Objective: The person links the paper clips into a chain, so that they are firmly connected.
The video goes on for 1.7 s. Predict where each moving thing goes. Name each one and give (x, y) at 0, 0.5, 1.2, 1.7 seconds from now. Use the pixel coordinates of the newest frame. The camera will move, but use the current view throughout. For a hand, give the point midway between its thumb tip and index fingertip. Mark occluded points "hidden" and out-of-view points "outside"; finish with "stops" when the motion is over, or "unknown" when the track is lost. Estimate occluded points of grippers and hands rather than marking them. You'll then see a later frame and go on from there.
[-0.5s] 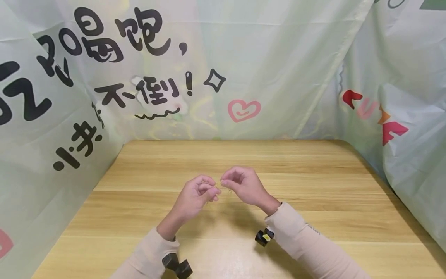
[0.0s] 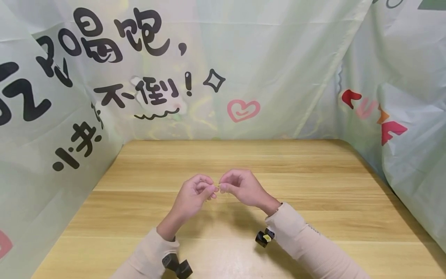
right hand: (223, 186) (224, 187) (232, 190) (242, 191)

